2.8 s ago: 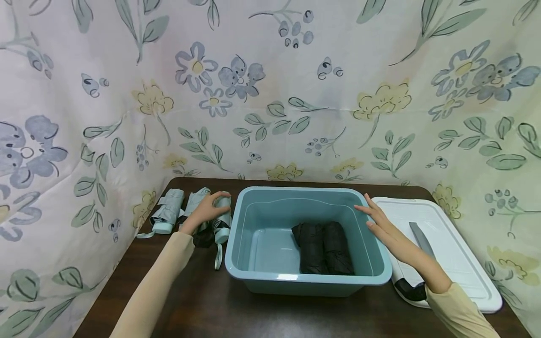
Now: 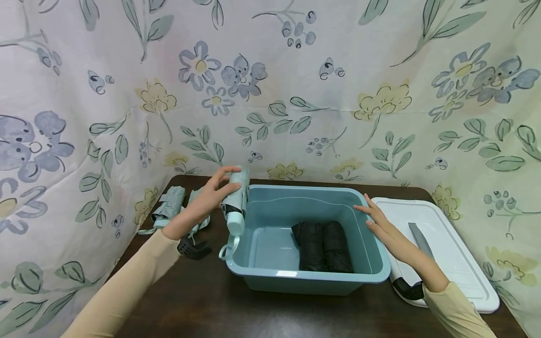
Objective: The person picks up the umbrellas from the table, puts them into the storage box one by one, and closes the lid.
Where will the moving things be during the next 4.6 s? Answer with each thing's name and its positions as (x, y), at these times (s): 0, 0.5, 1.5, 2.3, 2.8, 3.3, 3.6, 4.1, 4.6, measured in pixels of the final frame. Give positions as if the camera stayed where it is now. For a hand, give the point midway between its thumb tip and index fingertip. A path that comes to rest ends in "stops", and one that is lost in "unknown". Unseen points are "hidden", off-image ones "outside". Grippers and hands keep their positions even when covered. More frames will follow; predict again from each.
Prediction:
light blue folded umbrella: (237, 198) (255, 204) (282, 223) (290, 236) (292, 238) (297, 241) (297, 245) (296, 247) (293, 247)
left hand: (238, 176) (257, 182) (287, 202) (298, 214) (299, 217) (305, 223) (305, 228) (303, 230) (307, 227)

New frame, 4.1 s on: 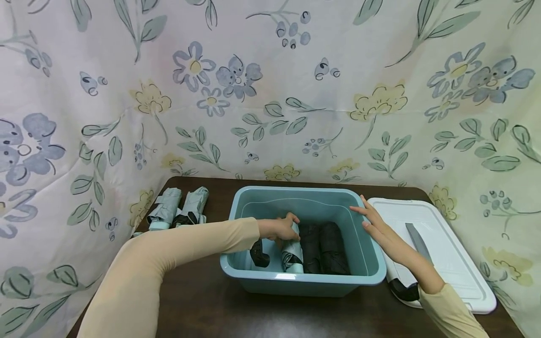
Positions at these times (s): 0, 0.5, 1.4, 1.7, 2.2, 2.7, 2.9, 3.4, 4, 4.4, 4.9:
left hand: (300, 232) (304, 229) (309, 222) (307, 216) (303, 212) (294, 211) (288, 205) (263, 188) (233, 184) (222, 188) (212, 192)

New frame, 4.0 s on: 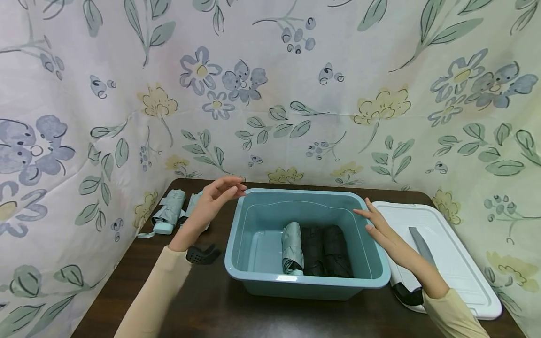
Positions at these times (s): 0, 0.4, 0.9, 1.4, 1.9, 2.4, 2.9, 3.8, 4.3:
left hand: (238, 186) (227, 190) (217, 194) (219, 197) (214, 205) (209, 206) stops

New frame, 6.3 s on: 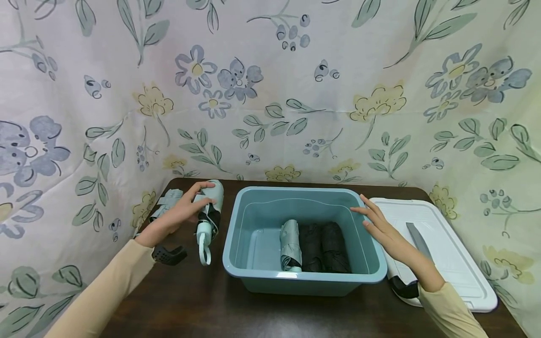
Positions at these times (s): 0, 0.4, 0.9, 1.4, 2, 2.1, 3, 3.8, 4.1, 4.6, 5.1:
light blue folded umbrella: (211, 208) (215, 206) (228, 205) (250, 213) (269, 224) (271, 225) (276, 236) (282, 242) (282, 242) (277, 244) (274, 246)
left hand: (212, 192) (216, 187) (229, 184) (252, 192) (274, 203) (275, 204) (283, 217) (284, 223) (287, 222) (284, 227) (281, 227)

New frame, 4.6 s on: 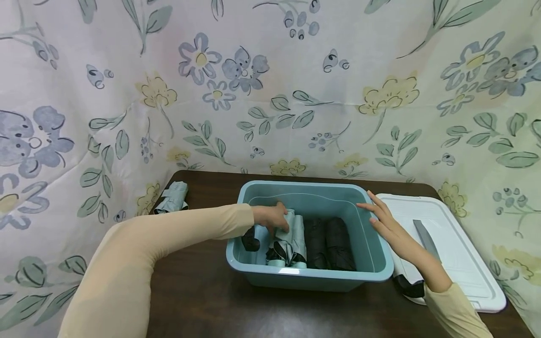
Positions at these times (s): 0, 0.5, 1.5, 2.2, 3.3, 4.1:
left hand: (288, 222) (285, 222) (292, 219) (286, 210) (246, 189) (223, 193)

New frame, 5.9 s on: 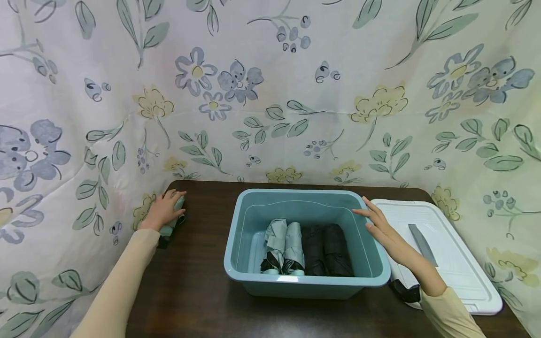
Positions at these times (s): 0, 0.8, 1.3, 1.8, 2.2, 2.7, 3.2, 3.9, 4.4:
light blue folded umbrella: (170, 213) (172, 213) (172, 213) (172, 218) (172, 220) (178, 221) (187, 224) (194, 225) (199, 223)
left hand: (182, 202) (181, 203) (181, 203) (181, 206) (183, 207) (190, 206) (199, 207) (208, 206) (213, 202)

